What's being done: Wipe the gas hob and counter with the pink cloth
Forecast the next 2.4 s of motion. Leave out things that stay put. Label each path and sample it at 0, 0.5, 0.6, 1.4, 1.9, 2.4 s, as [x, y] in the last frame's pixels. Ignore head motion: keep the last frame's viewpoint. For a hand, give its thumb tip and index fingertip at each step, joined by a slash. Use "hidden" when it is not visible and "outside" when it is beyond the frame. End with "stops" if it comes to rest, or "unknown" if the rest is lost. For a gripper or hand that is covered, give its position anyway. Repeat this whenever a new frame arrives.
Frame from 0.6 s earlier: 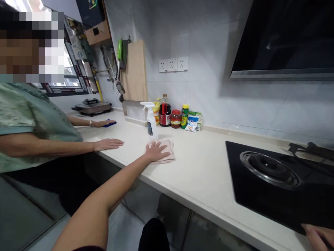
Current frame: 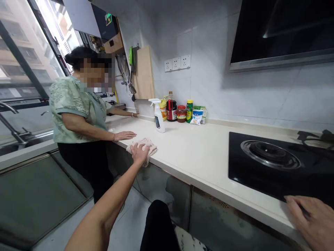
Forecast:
pink cloth: [142, 150] [186, 174] [192, 179] [144, 151] [205, 180] [229, 191]
left hand: [148, 147]/[144, 146] [195, 183]/[188, 169] [198, 194]/[193, 174] [146, 159]/[147, 148] [203, 189]/[211, 176] [227, 203]/[235, 189]

